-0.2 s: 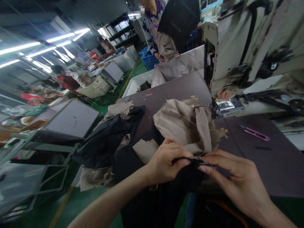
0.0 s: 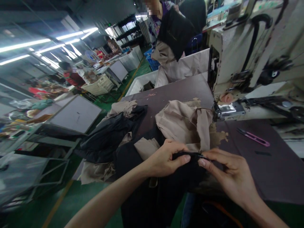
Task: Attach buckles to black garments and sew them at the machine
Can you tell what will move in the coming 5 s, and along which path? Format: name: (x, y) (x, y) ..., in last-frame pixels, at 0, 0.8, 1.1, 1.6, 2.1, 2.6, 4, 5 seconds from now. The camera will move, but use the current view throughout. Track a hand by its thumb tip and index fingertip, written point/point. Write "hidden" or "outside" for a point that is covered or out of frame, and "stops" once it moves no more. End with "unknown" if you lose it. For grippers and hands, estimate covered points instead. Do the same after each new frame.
black garment with beige lining: (164, 168) (156, 149) (172, 136) (174, 133) (172, 133) stops
left hand: (189, 158)/(189, 159) (182, 120)/(182, 123) (208, 131)/(205, 134) (207, 134)/(202, 134) (207, 130)/(205, 131) (207, 124)/(202, 130) (207, 125)/(202, 129) (203, 127)/(200, 125)
right hand: (200, 162)/(198, 162) (190, 125)/(187, 122) (211, 137)/(210, 134) (208, 139)/(207, 136) (208, 137)/(206, 134) (206, 137)/(206, 133) (205, 134)/(203, 132) (203, 132)/(201, 130)

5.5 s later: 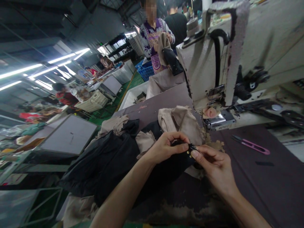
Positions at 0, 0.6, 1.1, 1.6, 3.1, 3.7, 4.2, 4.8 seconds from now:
black garment with beige lining: (156, 158) (151, 167) (150, 169) (149, 169) (150, 177) stops
left hand: (190, 147)/(189, 145) (181, 148)/(181, 152) (181, 152)/(182, 153) (180, 151)/(180, 152) (183, 154)/(186, 152) (188, 156)/(186, 155) (183, 151)/(183, 151) (188, 151)/(184, 151)
right hand: (193, 153)/(191, 150) (190, 154)/(189, 151) (190, 155)/(188, 151) (190, 155)/(189, 150) (189, 155)/(188, 154) (191, 153)/(188, 152) (189, 155)/(195, 155) (189, 155)/(194, 158)

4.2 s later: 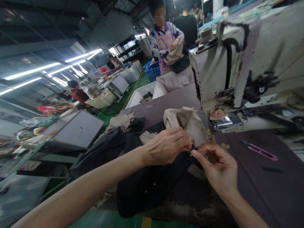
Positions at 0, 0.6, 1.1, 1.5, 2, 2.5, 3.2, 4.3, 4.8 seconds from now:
black garment with beige lining: (158, 168) (158, 169) (158, 169) (157, 168) (157, 169) (157, 166) (156, 165) (158, 161) (159, 160)
left hand: (189, 149)/(188, 149) (194, 149)/(190, 149) (191, 152)/(191, 151) (190, 150)/(192, 152) (195, 151)/(190, 152) (185, 148)/(187, 148) (184, 145)/(187, 146) (193, 151)/(194, 152) (193, 147)/(191, 150)
right hand: (194, 154)/(200, 154) (194, 154)/(199, 157) (195, 154)/(194, 153) (198, 156)/(196, 155) (197, 154)/(197, 155) (196, 151)/(196, 150) (195, 150)/(196, 147) (196, 152)/(195, 147) (198, 153)/(203, 142)

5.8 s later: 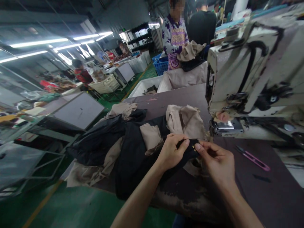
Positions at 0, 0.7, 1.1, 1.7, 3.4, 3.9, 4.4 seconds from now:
black garment with beige lining: (157, 152) (172, 130) (171, 129) (171, 128) stops
left hand: (189, 141)/(192, 145) (210, 125)/(210, 129) (209, 123)/(210, 128) (209, 122)/(209, 126) (213, 127)/(211, 129) (213, 127)/(212, 128) (212, 125)/(210, 125)
right hand: (197, 146)/(198, 144) (216, 130)/(216, 132) (216, 128)/(216, 131) (214, 127)/(216, 135) unknown

